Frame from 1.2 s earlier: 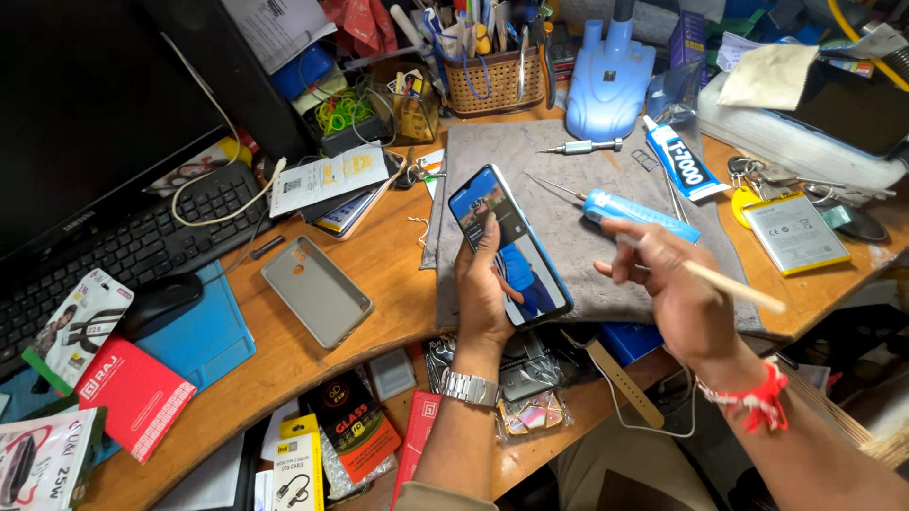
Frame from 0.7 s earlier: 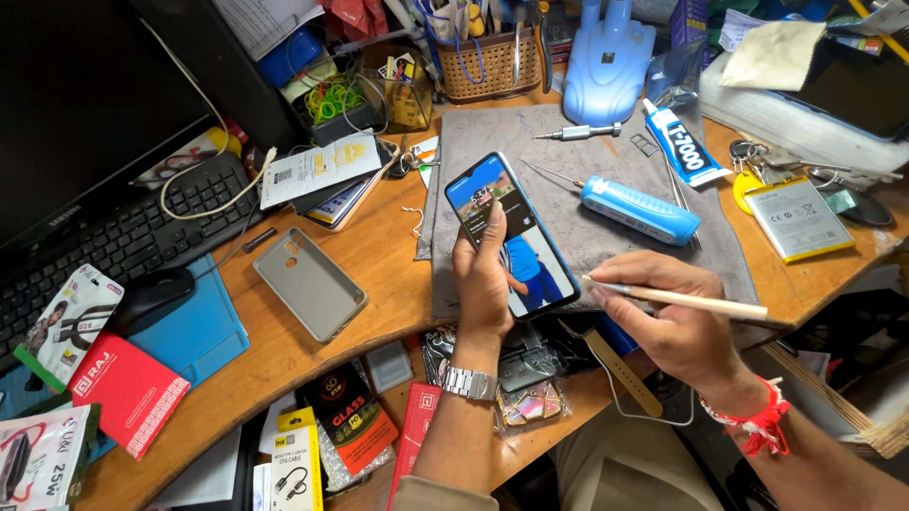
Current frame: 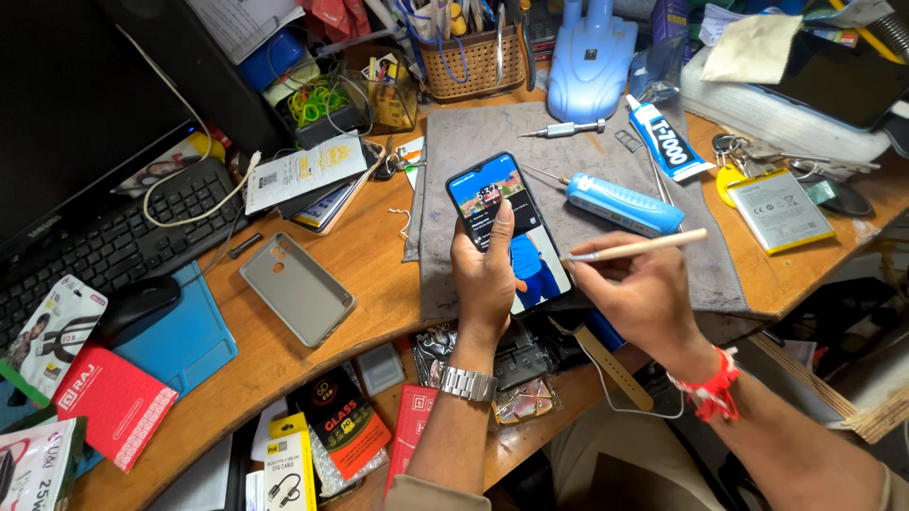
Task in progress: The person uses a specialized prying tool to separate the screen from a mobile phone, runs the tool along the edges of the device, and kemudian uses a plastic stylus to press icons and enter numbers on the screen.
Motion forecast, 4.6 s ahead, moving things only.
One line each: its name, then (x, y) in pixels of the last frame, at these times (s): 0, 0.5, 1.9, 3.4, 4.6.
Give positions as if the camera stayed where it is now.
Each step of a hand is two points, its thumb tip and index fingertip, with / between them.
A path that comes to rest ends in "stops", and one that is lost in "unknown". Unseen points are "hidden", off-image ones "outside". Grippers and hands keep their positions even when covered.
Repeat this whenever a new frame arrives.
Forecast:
black smartphone: (508, 234) (519, 240) (533, 248) (536, 250) (505, 236)
cream pen-shaped prying tool: (636, 247) (601, 140) (546, 124) (541, 119) (603, 258)
left hand: (506, 206)/(510, 201) (520, 212)/(519, 206) (536, 217)/(529, 212) (541, 217)/(531, 211) (489, 207)/(496, 196)
right hand: (575, 265)/(574, 253) (540, 166)/(544, 157) (535, 163)/(524, 158) (531, 171)/(524, 163) (546, 223)/(531, 213)

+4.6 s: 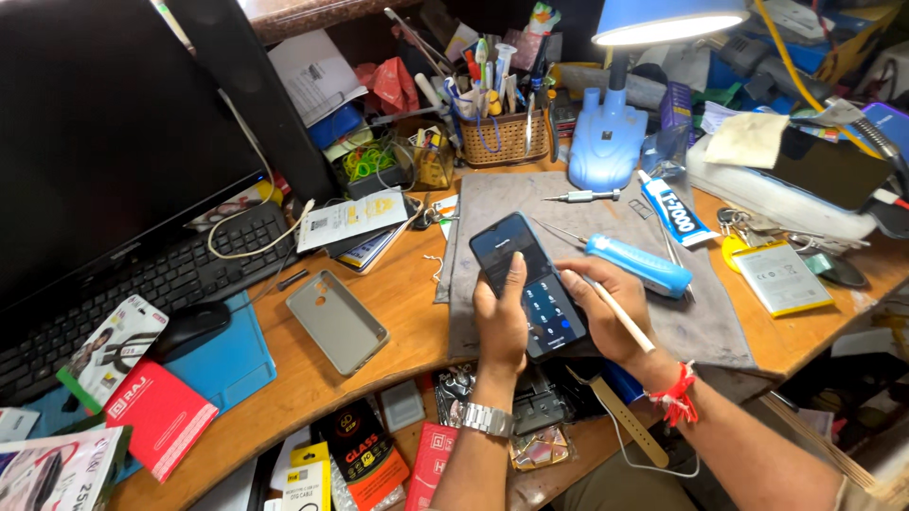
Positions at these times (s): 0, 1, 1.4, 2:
left hand: (518, 259)/(523, 250) (520, 263)/(519, 246) (466, 268)/(486, 250) (466, 268)/(499, 246)

